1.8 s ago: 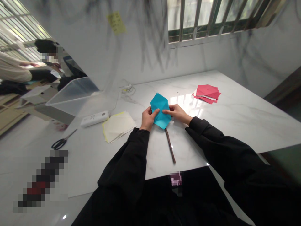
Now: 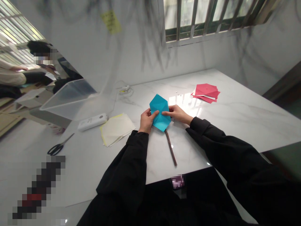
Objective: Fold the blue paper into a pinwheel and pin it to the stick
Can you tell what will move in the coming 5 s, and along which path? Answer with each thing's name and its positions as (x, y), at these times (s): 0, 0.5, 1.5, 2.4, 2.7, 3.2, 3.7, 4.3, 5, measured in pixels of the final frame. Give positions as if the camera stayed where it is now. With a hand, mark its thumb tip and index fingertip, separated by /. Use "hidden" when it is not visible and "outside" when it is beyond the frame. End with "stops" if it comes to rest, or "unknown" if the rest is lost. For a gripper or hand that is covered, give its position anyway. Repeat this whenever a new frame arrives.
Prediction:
blue paper sheet: (160, 112) (160, 113) (161, 112) (161, 112) (160, 112) (161, 112) (161, 112) (163, 110) (167, 105)
right hand: (161, 114)/(161, 113) (161, 114)/(161, 113) (161, 113)/(162, 114) (161, 113)/(161, 113) (161, 113)/(162, 114) (162, 112)/(161, 112) (161, 112)/(162, 112) (161, 111)/(163, 112) (166, 105)/(166, 106)

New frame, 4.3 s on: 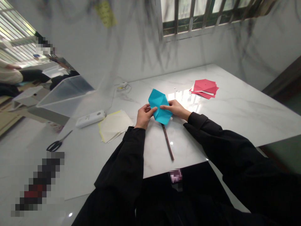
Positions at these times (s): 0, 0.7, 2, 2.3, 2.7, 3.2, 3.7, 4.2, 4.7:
blue paper sheet: (160, 107) (164, 101) (162, 102) (161, 103) (159, 104) (157, 106) (161, 100) (161, 100) (161, 105)
right hand: (159, 107)/(161, 109) (163, 101)/(164, 102) (161, 104)/(161, 104) (160, 106)/(162, 108) (157, 108)/(160, 111) (157, 111)/(159, 113) (160, 105)/(164, 109) (159, 105)/(164, 109) (160, 104)/(163, 105)

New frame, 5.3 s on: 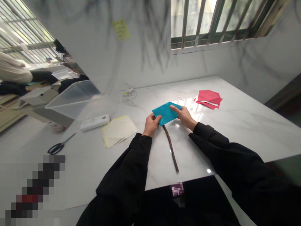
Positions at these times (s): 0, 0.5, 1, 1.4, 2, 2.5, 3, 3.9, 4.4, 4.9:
blue paper sheet: (166, 113) (161, 113) (164, 115) (164, 115) (164, 115) (164, 114) (163, 114) (158, 112) stops
right hand: (170, 105)/(170, 109) (168, 108)/(167, 112) (164, 114)/(166, 116) (165, 114)/(165, 116) (165, 114)/(166, 115) (165, 114)/(166, 116) (165, 114)/(166, 118) (164, 117)/(166, 117) (164, 115)/(167, 115) (165, 112)/(168, 116)

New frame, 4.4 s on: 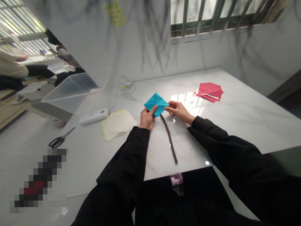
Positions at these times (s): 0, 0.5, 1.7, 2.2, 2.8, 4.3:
blue paper sheet: (157, 105) (156, 105) (156, 104) (162, 109) stops
left hand: (158, 105)/(156, 104) (159, 105)/(155, 105) (159, 106)/(155, 105) (165, 110)/(161, 108) (162, 106)/(161, 107) (164, 108)/(162, 109)
right hand: (163, 109)/(166, 109) (164, 105)/(167, 109) (165, 102)/(166, 110) (163, 107)/(165, 111) stops

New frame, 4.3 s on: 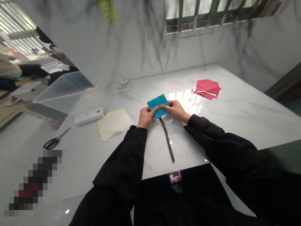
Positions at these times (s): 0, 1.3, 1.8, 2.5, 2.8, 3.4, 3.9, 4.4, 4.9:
blue paper sheet: (159, 106) (159, 106) (159, 106) (160, 109) (161, 108) (161, 108) (165, 102) (165, 101) (161, 106)
left hand: (160, 106)/(159, 107) (160, 106)/(158, 107) (160, 106)/(159, 107) (161, 107)/(160, 110) (162, 107)/(160, 110) (152, 100)/(152, 107) (163, 107)/(160, 114) (163, 108)/(158, 116) (161, 108)/(160, 107)
right hand: (159, 106)/(161, 109) (159, 105)/(162, 108) (159, 106)/(161, 108) (160, 105)/(163, 109) (159, 107)/(163, 110) (160, 108)/(162, 111) (164, 100)/(166, 104) (164, 99)/(167, 103) (161, 105)/(162, 107)

